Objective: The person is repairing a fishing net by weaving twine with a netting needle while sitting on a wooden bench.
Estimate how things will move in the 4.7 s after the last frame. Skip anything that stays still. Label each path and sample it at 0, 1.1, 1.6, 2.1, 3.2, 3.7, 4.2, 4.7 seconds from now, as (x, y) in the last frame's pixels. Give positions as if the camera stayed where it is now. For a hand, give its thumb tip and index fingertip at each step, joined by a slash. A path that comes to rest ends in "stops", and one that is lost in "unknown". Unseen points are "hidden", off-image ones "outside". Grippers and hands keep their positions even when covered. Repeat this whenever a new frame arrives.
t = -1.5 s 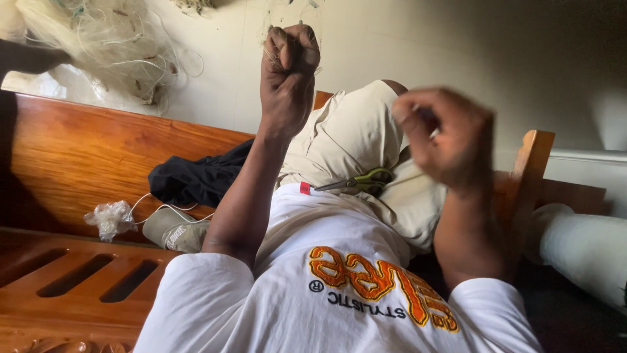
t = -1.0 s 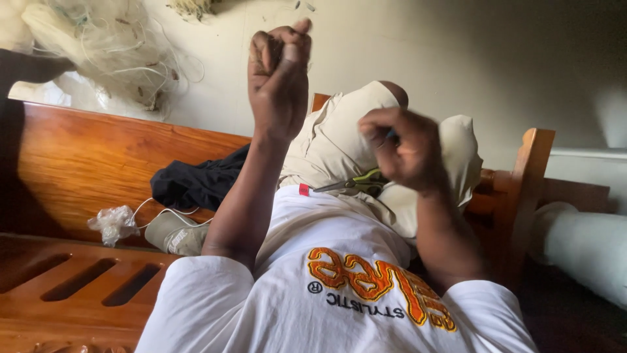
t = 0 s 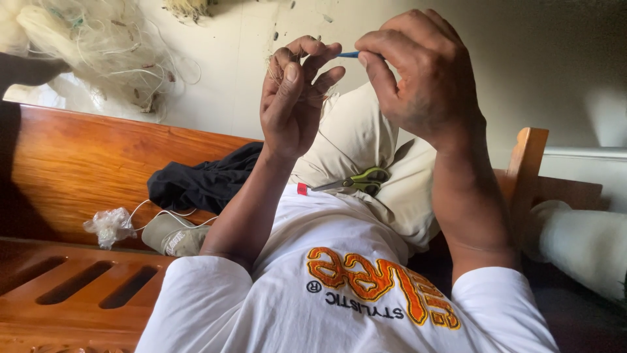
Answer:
blue netting needle: (357, 55) (357, 230) (343, 209) (345, 206) (327, 292) (345, 45) (326, 124) (339, 211)
thin fishing net with small weights: (290, 61) (296, 59) (301, 49) (323, 43) (305, 57) (304, 72) (307, 76) (313, 82)
left hand: (296, 69)/(299, 79) (285, 46)/(294, 57) (323, 40)/(291, 59) (334, 38)/(337, 23) (336, 77)/(310, 50) (303, 58)/(302, 60) (315, 80)/(316, 75) (326, 94)/(320, 79)
right hand: (367, 50)/(361, 48) (347, 232)/(332, 214) (343, 213)/(323, 201) (349, 210)/(330, 198) (338, 272)/(321, 271) (348, 41)/(356, 40) (334, 125)/(323, 103) (333, 204)/(342, 195)

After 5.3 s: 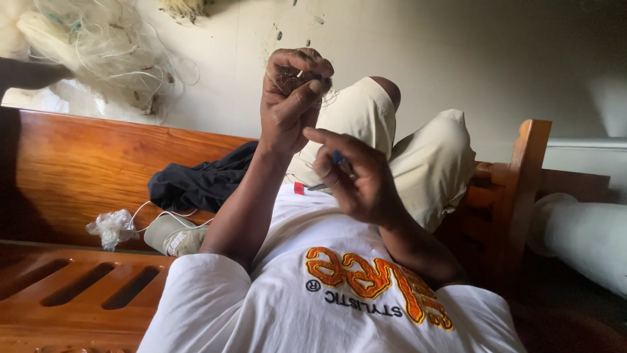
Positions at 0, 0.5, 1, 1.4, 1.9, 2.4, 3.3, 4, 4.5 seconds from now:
blue netting needle: (338, 158) (305, 162) (327, 176) (368, 158) (361, 88) (353, 70) hidden (439, 80) (393, 152)
thin fishing net with small weights: (298, 75) (295, 76) (298, 80) (305, 82) (307, 84) (308, 86) (312, 62) (315, 69) (318, 67)
left hand: (319, 86)/(307, 71) (326, 84)/(304, 72) (329, 90)/(307, 78) (337, 92)/(319, 85) (313, 72)/(314, 75) (305, 65)/(308, 69) (327, 54)/(330, 56) (319, 63)/(322, 72) (330, 64)/(327, 70)
right hand: (318, 161)/(308, 133) (290, 168)/(283, 120) (306, 173)/(296, 138) (336, 143)/(324, 131) (364, 103)/(347, 90) (365, 63)/(364, 57) (349, 53)/(339, 41) (418, 92)/(427, 70) (376, 152)/(373, 147)

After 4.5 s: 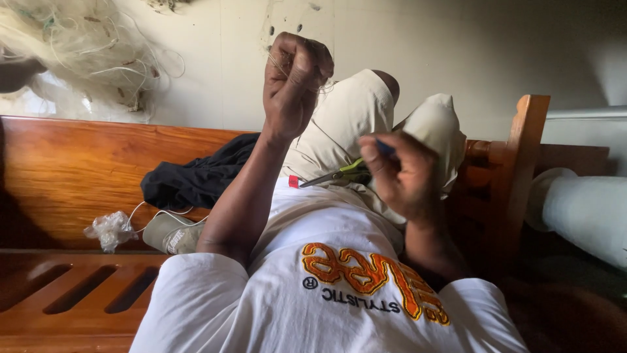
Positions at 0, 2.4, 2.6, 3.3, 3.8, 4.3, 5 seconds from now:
blue netting needle: (384, 148) (535, 160) (474, 278) (337, 49) (343, 44) (493, 24) hidden
left hand: (311, 58)/(308, 65) (319, 86)/(310, 59) (341, 77)/(311, 63) (293, 41)/(295, 63) (296, 33)/(295, 59) (308, 63)/(294, 61) (303, 71)/(290, 69)
right hand: (365, 149)/(363, 143) (595, 228)/(581, 196) (456, 271)/(423, 241) (338, 46)/(339, 44) (344, 49)/(337, 28) (473, 36)/(468, 16) (344, 3)/(337, 28)

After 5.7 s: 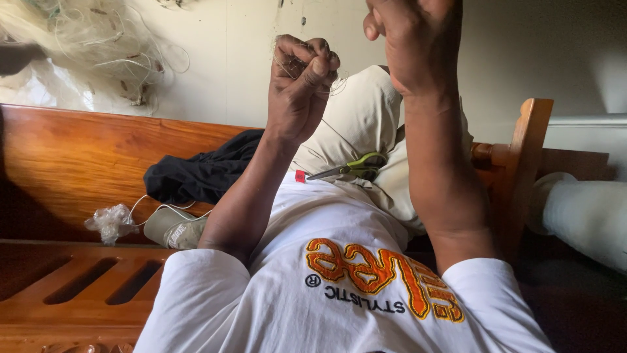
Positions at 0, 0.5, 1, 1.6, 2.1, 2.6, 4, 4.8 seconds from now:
blue netting needle: hidden (408, 14) (378, 35) (350, 54) (368, 48) (337, 47) (459, 66) (382, 25)
thin fishing net with small weights: (306, 61) (306, 64) (307, 65) (308, 61) (314, 58) (320, 53) (311, 54) (329, 60)
left hand: (324, 63)/(308, 65) (330, 66)/(311, 65) (326, 78)/(306, 72) (310, 63)/(305, 68) (303, 41)/(309, 55) (317, 34)/(336, 54) (340, 54)/(311, 64) (349, 73)/(330, 76)
right hand: outside/(404, 22) outside/(367, 29) (345, 147)/(331, 118) (359, 46)/(362, 46) (358, 40)/(364, 44) (343, 59)/(345, 21) (422, 47)/(401, 40) (359, 33)/(368, 5)

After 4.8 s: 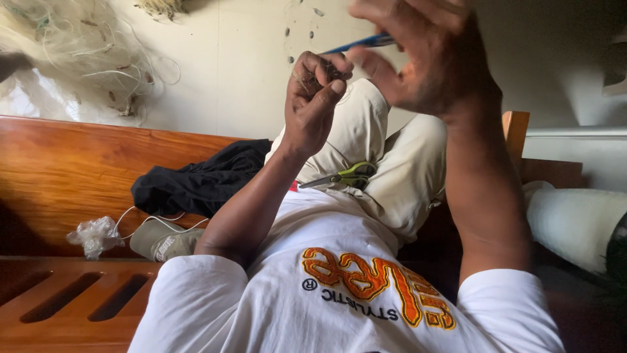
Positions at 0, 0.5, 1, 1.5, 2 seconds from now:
blue netting needle: (370, 41) (261, 245) (467, 98) (356, 63) (348, 63)
thin fishing net with small weights: (321, 73) (318, 67) (309, 67) stops
left hand: (340, 85)/(322, 87) (348, 81)/(316, 79) (298, 68)/(305, 74) (314, 75)/(310, 80) (320, 65)/(321, 79)
right hand: (350, 48)/(357, 23) (287, 191)/(275, 179) (436, 108)/(420, 100) (358, 66)/(358, 52) (346, 69)/(345, 41)

